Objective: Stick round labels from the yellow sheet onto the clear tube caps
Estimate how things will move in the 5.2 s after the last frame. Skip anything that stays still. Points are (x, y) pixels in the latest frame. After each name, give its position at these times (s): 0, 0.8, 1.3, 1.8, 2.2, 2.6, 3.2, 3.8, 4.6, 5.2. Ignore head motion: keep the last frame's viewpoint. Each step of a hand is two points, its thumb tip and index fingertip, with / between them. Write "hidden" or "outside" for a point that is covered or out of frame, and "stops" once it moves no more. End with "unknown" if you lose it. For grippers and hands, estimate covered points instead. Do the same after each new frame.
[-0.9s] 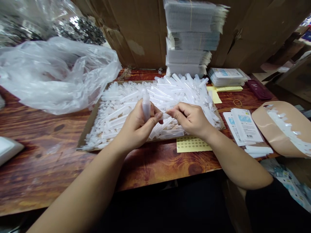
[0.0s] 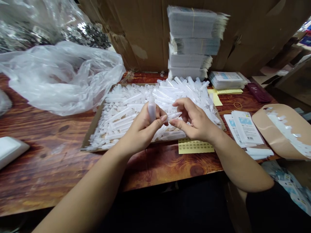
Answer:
clear plastic tube: (152, 109) (147, 105) (151, 109) (154, 112) (171, 110) (166, 119) (168, 120) (169, 117) hidden hidden
clear plastic tube: (173, 116) (183, 98) hidden hidden hidden hidden hidden hidden hidden hidden
left hand: (168, 118)/(158, 120) (166, 114)/(160, 107) (147, 98)/(140, 107) (163, 109)/(156, 110) (169, 113)/(161, 116) (173, 120)/(165, 119) (171, 123)/(167, 121) (165, 119)/(162, 119) (114, 99)/(105, 98) outside/(35, 89)
right hand: (171, 119)/(175, 119) (189, 93)/(190, 98) (182, 125)/(182, 131) (182, 124)/(180, 125) (175, 108)/(179, 102) (172, 114)/(179, 120) (173, 117)/(179, 118) (173, 109)/(182, 117) (173, 116)/(170, 116) (110, 130)/(102, 136)

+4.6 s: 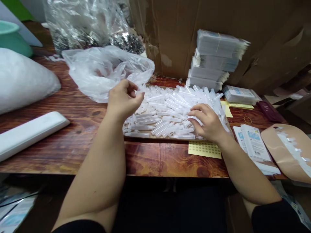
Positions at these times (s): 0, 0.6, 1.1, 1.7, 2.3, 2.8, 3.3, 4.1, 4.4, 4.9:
clear plastic tube: hidden (81, 77) (114, 85) (159, 93) (161, 97) hidden hidden hidden hidden hidden
clear plastic tube: hidden hidden hidden hidden hidden hidden (148, 84) (164, 93) stops
left hand: (143, 96)/(137, 93) (84, 77)/(98, 80) (112, 71)/(119, 77) (158, 91)/(155, 102) (166, 96)/(159, 100) unknown
right hand: (190, 117)/(187, 117) (133, 120)/(126, 124) (130, 116)/(129, 119) (165, 88)/(166, 89) (168, 92)/(170, 98) (186, 121)/(181, 124) (181, 120)/(177, 121) (167, 92)/(171, 95) (166, 92)/(175, 97) (164, 94)/(173, 101)

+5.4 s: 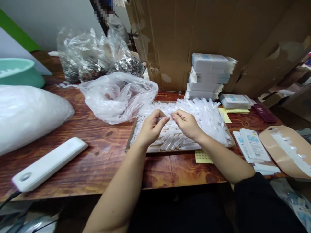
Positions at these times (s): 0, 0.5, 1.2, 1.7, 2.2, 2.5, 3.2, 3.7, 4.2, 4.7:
clear plastic tube: hidden hidden hidden (141, 129) (164, 142) (165, 147) (139, 151) (143, 151) (145, 150) (159, 152)
left hand: (172, 119)/(165, 123) (140, 123)/(137, 124) (152, 148)/(154, 148) (149, 130)/(143, 124) (162, 146)/(158, 147) (165, 148)/(159, 149) (140, 152)/(139, 151) (141, 153)/(143, 153) (143, 153)/(146, 151) (159, 155)/(161, 153)
right hand: (168, 113)/(174, 120) (200, 122)/(200, 117) (185, 139)/(186, 145) (180, 143)/(180, 148) (178, 134)/(178, 133) (181, 134)/(181, 133) (170, 134)/(171, 137) (158, 123)/(157, 127) (159, 135)/(156, 135) (166, 146)/(169, 152)

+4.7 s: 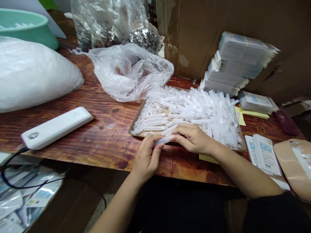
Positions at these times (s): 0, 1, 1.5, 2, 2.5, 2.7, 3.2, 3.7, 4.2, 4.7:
clear plastic tube: (164, 140) (191, 151) (217, 109) hidden hidden hidden hidden hidden hidden hidden
clear plastic tube: hidden hidden hidden hidden hidden hidden hidden (146, 86) (145, 89) (186, 103)
clear plastic tube: hidden hidden hidden hidden hidden hidden hidden (141, 79) (139, 85) (174, 101)
left hand: (162, 143)/(165, 141) (186, 153)/(190, 150) (128, 132)/(127, 132) (144, 127)/(145, 127) (153, 103)/(158, 102) (153, 101)/(160, 96) (154, 97)/(156, 95) (149, 77)/(148, 80) (149, 81)/(147, 82) (187, 106)/(183, 105)
right hand: (172, 136)/(174, 142) (192, 144)/(196, 154) (215, 112)/(213, 106) (175, 127)/(177, 127) (172, 98)/(167, 100) (172, 99)/(166, 101) (159, 108)/(154, 113) (145, 109)/(146, 113) (149, 111)/(150, 114) (199, 111)/(194, 109)

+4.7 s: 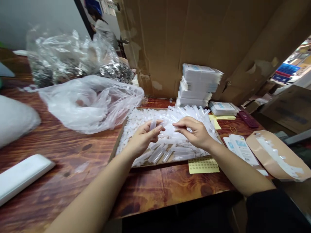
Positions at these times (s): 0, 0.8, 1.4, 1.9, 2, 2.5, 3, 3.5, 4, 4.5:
clear plastic tube: (165, 124) (183, 140) (179, 144) hidden hidden hidden hidden hidden hidden hidden
clear plastic tube: (153, 124) (170, 139) (166, 135) (163, 132) (164, 132) (162, 138) (172, 138) (173, 142) (178, 145) (181, 147)
clear plastic tube: hidden hidden hidden hidden hidden (167, 136) (184, 138) (185, 142) hidden hidden
left hand: (166, 127)/(163, 125) (180, 142)/(180, 141) (175, 146)/(181, 143) (173, 132)/(170, 134) (175, 132)/(170, 135) (170, 127)/(170, 134) (184, 140)/(178, 144) (181, 145)/(174, 148) (181, 149)/(175, 150) (174, 147)/(182, 145)
right hand: (177, 128)/(173, 128) (194, 143)/(188, 143) (189, 146)/(188, 150) (187, 141)/(186, 143) (186, 143)/(185, 147) (189, 142)/(184, 143) (191, 135)/(188, 133) (186, 145)/(185, 144) (186, 144)/(186, 148) (184, 141)/(188, 149)

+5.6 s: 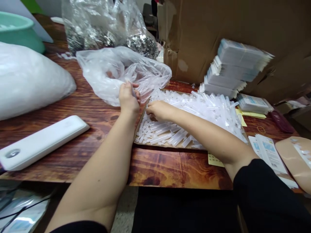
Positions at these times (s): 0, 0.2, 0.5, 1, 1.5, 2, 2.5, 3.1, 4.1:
clear plastic tube: (128, 80) (134, 83) (149, 90) (191, 110) (194, 116) (197, 119) (196, 120) hidden hidden
clear plastic tube: hidden hidden hidden hidden hidden hidden hidden (181, 102) (198, 113)
left hand: (127, 74)/(135, 86) (133, 75)/(140, 88) (151, 83)/(152, 89) (194, 115)/(194, 111) (196, 118)/(195, 118) (194, 121)/(188, 121) (193, 122)/(190, 124) (184, 102)/(177, 101) (197, 114)/(189, 114)
right hand: (153, 115)/(149, 118) (154, 115)/(146, 114) (155, 107)/(151, 106) (199, 110)/(202, 109) (205, 117)/(199, 124) (200, 121)/(203, 114) (200, 120)/(203, 127) (206, 132)/(202, 137) (202, 115)/(200, 110)

